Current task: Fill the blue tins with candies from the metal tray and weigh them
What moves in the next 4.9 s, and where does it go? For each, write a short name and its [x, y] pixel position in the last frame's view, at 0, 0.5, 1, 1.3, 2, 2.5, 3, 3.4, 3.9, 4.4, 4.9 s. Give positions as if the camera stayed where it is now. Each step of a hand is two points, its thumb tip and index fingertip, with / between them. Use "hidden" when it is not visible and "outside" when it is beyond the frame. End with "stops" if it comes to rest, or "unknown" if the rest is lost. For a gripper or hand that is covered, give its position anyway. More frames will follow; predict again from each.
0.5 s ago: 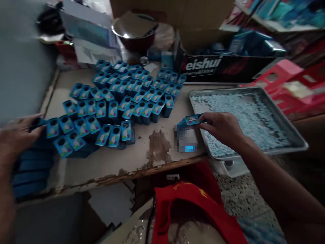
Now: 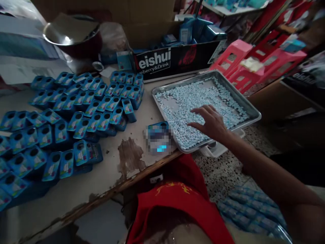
blue candy tin: [158, 130] [158, 130] [158, 130] [161, 127] [186, 113] [183, 112] [159, 132] stops
handful of pale blue candies: hidden hidden [196, 115] [189, 109] [202, 102] hidden hidden hidden hidden hidden hidden
right hand: [185, 126]/[187, 114] [179, 124]/[178, 123] [193, 102]/[195, 109] [186, 97]/[184, 107] [217, 75]/[196, 87] [198, 105]/[201, 103] unknown

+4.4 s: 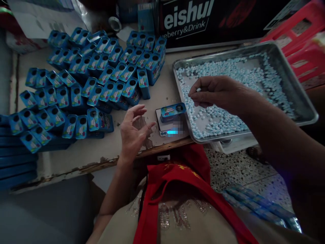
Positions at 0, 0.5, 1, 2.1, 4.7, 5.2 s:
blue candy tin: [173, 112] [173, 112] [173, 111] [205, 99] outside outside
blue candy tin: [97, 120] [97, 120] [97, 120] [97, 120] [130, 120] [169, 115]
left hand: [157, 121]/[144, 107] [168, 118]/[156, 105] [170, 120]/[159, 104] [186, 97]/[198, 92] [10, 112]/[5, 116] unknown
right hand: [184, 98]/[191, 97] [202, 107]/[200, 101] [196, 114]/[193, 110] [202, 89]/[199, 100] [134, 121]/[135, 121] [185, 107]/[187, 106]

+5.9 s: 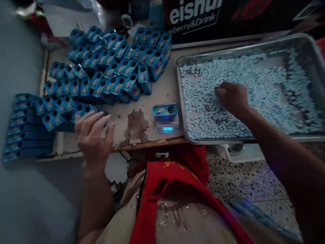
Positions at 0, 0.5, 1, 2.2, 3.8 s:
blue candy tin: [165, 112] [165, 113] [166, 110] [183, 90] [19, 96]
left hand: [118, 125]/[109, 117] [167, 123]/[156, 100] [169, 116]/[164, 106] [182, 94]/[178, 84] [140, 126]/[133, 115]
right hand: [216, 89]/[219, 94] [234, 79]/[234, 86] [214, 84]/[206, 92] [199, 96]/[201, 96] [186, 99]/[184, 102]

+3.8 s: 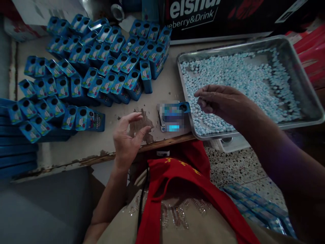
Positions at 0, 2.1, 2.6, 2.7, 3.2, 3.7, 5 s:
blue candy tin: [146, 75] [146, 75] [146, 75] [146, 75] [146, 75] [173, 104] hidden
blue candy tin: [133, 83] [133, 83] [133, 83] [133, 83] [133, 83] [133, 83] [175, 103]
right hand: [197, 95]/[196, 97] [207, 98]/[212, 95] [192, 108]/[195, 104] [199, 102]/[207, 101] [214, 87]/[216, 90] [204, 92]/[200, 99] [181, 105]/[181, 108]

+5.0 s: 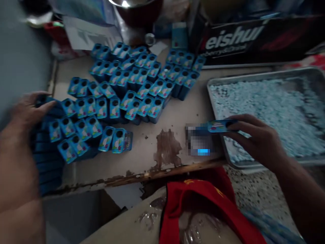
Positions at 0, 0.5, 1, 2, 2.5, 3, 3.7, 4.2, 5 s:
blue candy tin: [216, 127] [211, 130] [211, 130] [267, 121] [263, 119] [267, 118] [233, 123] [218, 132] [218, 132]
handful of pale blue candies: hidden hidden hidden [320, 103] outside [279, 116] [271, 118] [263, 120] [254, 121]
right hand: [225, 132]/[226, 134] [242, 132]/[243, 123] [236, 117]/[243, 123] outside/[312, 88] outside [283, 106]/[292, 108] [274, 121]/[273, 121] [245, 128]/[248, 126] [235, 129]/[239, 127]

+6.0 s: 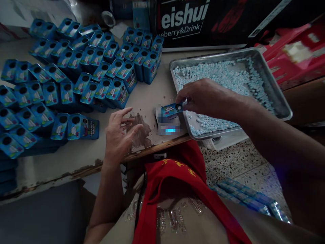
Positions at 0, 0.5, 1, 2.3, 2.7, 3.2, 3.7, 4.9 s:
left hand: [142, 125]/[132, 109] [151, 118]/[147, 111] [172, 105]/[174, 106] [149, 114]/[149, 112] [155, 110]/[148, 108] [150, 110]/[148, 108] [145, 123]/[145, 117] [153, 120]/[153, 112]
right hand: [180, 107]/[179, 104] [205, 104]/[202, 101] [188, 129]/[181, 126] [204, 118]/[203, 106] [189, 107]/[185, 102] [204, 108]/[205, 108] [180, 104]/[174, 104] [174, 108]/[175, 104]

